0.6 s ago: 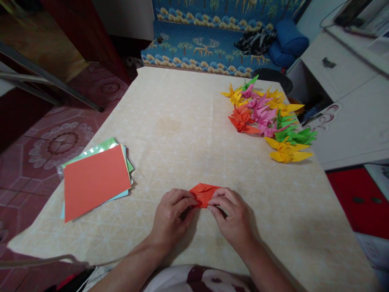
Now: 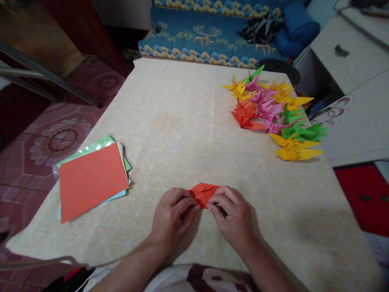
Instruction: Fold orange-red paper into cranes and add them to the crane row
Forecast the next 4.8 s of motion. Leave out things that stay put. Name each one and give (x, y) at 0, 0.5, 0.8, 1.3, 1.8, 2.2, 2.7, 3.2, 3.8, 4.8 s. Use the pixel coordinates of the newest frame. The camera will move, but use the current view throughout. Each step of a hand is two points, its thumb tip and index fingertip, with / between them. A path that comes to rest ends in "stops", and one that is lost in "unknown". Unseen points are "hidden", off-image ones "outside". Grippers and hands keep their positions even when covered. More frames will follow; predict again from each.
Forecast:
partly folded orange-red paper crane: (204, 194) (202, 194) (202, 194) (203, 195) (202, 196) (204, 196) (204, 198) (197, 197) (203, 221) (201, 216)
left hand: (196, 206)/(199, 204) (196, 203)/(198, 203) (196, 204)/(198, 204) (196, 204)/(198, 205) (191, 205)/(199, 204) (190, 211)/(198, 208) (190, 212)/(198, 207) (189, 206)/(188, 187) (202, 214)/(207, 219) (195, 212)/(207, 210)
right hand: (213, 203)/(210, 206) (212, 198)/(211, 204) (212, 199)/(211, 204) (213, 199)/(212, 204) (218, 199)/(218, 199) (226, 199)/(226, 198) (218, 193)/(217, 190) (209, 208)/(215, 212) (208, 213)/(211, 217) (205, 220)/(193, 212)

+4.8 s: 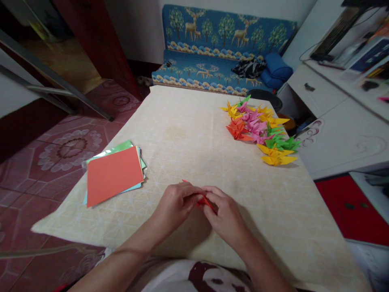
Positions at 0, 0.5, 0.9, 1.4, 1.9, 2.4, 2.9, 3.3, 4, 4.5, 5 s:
partly folded orange-red paper crane: (204, 200) (212, 186) (214, 186) (214, 185) (216, 183) (216, 183) (214, 184) stops
left hand: (200, 196)/(209, 194) (202, 191)/(215, 188) (206, 199)/(218, 190) (210, 185)/(216, 185) (211, 180)/(214, 181) (212, 183)/(214, 182) (209, 187)/(215, 188) (206, 199)/(213, 196) (206, 191)/(210, 192) stops
right hand: (207, 205)/(197, 198) (225, 184)/(221, 179) (217, 196)/(213, 189) (221, 188)/(216, 186) (217, 189)/(214, 181) (217, 185)/(215, 187) (220, 192)/(214, 192) (221, 195)/(213, 197) (216, 195)/(214, 196) (218, 192)/(216, 196) (217, 192)/(216, 196)

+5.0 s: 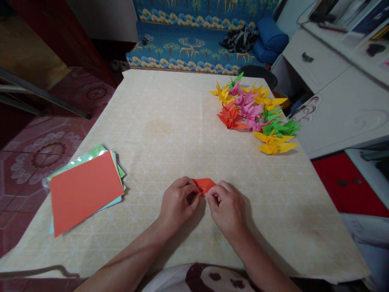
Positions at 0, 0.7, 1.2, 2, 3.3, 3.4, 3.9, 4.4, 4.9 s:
partly folded orange-red paper crane: (204, 186) (206, 187) (208, 189) (201, 197) (202, 195) (202, 195) (201, 194) stops
left hand: (198, 194)/(202, 195) (196, 194)/(205, 193) (195, 195)/(202, 193) (202, 190)/(197, 184) (193, 205)/(201, 203) (193, 205)/(200, 203) (194, 203)/(199, 203) (193, 202)/(198, 205) (192, 203)/(201, 196)
right hand: (212, 194)/(211, 199) (218, 196)/(218, 197) (217, 184)/(217, 178) (204, 198)/(208, 197) (208, 204)/(202, 202) (209, 202)/(202, 203) (211, 198)/(207, 204) (211, 198)/(208, 203) (212, 197)/(208, 196)

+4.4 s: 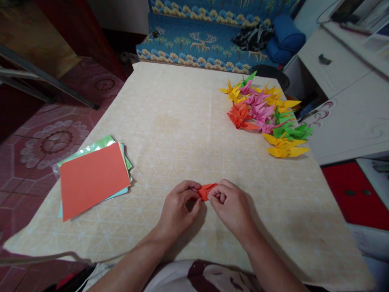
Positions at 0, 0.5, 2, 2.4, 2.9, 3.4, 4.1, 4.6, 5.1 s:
partly folded orange-red paper crane: (205, 191) (204, 192) (210, 195) (202, 168) (205, 155) (206, 156) (206, 161) (205, 158) (206, 157)
left hand: (199, 199)/(203, 202) (198, 200)/(207, 194) (204, 198)/(198, 175) (205, 167)/(203, 164) (205, 152)/(206, 147) (205, 151)/(209, 151) (207, 154)/(209, 160) (206, 156)/(199, 147) (205, 155)/(199, 147)
right hand: (216, 196)/(213, 201) (217, 196)/(214, 195) (214, 191)/(214, 193) (206, 166)/(209, 165) (211, 153)/(211, 156) (211, 154)/(211, 158) (215, 152)/(212, 154) (212, 152)/(211, 151) (212, 154)/(213, 151)

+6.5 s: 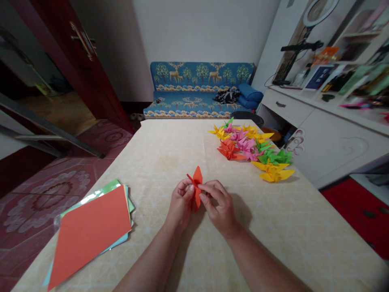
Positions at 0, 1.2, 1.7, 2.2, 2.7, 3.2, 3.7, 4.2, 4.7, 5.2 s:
partly folded orange-red paper crane: (197, 187) (206, 184) (205, 180) (204, 181) (209, 179) (211, 183) (204, 188) (203, 192) (206, 196) (204, 192)
left hand: (197, 185)/(193, 183) (204, 190)/(207, 185) (205, 190)/(207, 184) (203, 191)/(205, 187) (209, 196)/(214, 189) (207, 191)/(210, 190) (203, 190)/(203, 192) (202, 189)/(201, 187) (205, 191)/(204, 195) (204, 189)/(201, 193)
right hand: (204, 195)/(197, 187) (211, 187)/(209, 188) (211, 187)/(206, 187) (207, 188)/(205, 190) (212, 184)/(210, 187) (211, 187)/(210, 188) (208, 188)/(207, 189) (207, 188)/(205, 191) (207, 187)/(207, 196) (201, 193)/(202, 191)

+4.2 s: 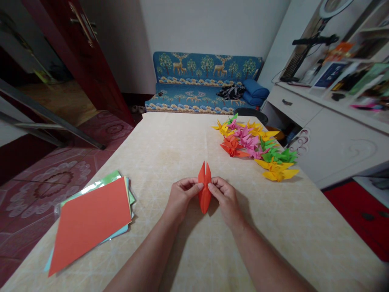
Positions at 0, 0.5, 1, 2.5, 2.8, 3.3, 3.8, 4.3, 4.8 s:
partly folded orange-red paper crane: (205, 187) (208, 192) (206, 188) (203, 189) (201, 191) (196, 188) (208, 191) stops
left hand: (205, 185)/(203, 182) (207, 187)/(206, 191) (207, 184)/(203, 188) (197, 179)/(197, 176) (201, 182)/(199, 187) (187, 173)/(187, 181) (202, 184)/(201, 183) (215, 191)/(213, 191) (217, 190)/(218, 203)
right hand: (209, 184)/(207, 186) (210, 183)/(209, 192) (203, 188)/(204, 186) (200, 193)/(201, 191) (200, 195)/(201, 194) (203, 191)/(200, 191) (217, 183)/(217, 185) (211, 183)/(213, 184) (213, 183)/(215, 192)

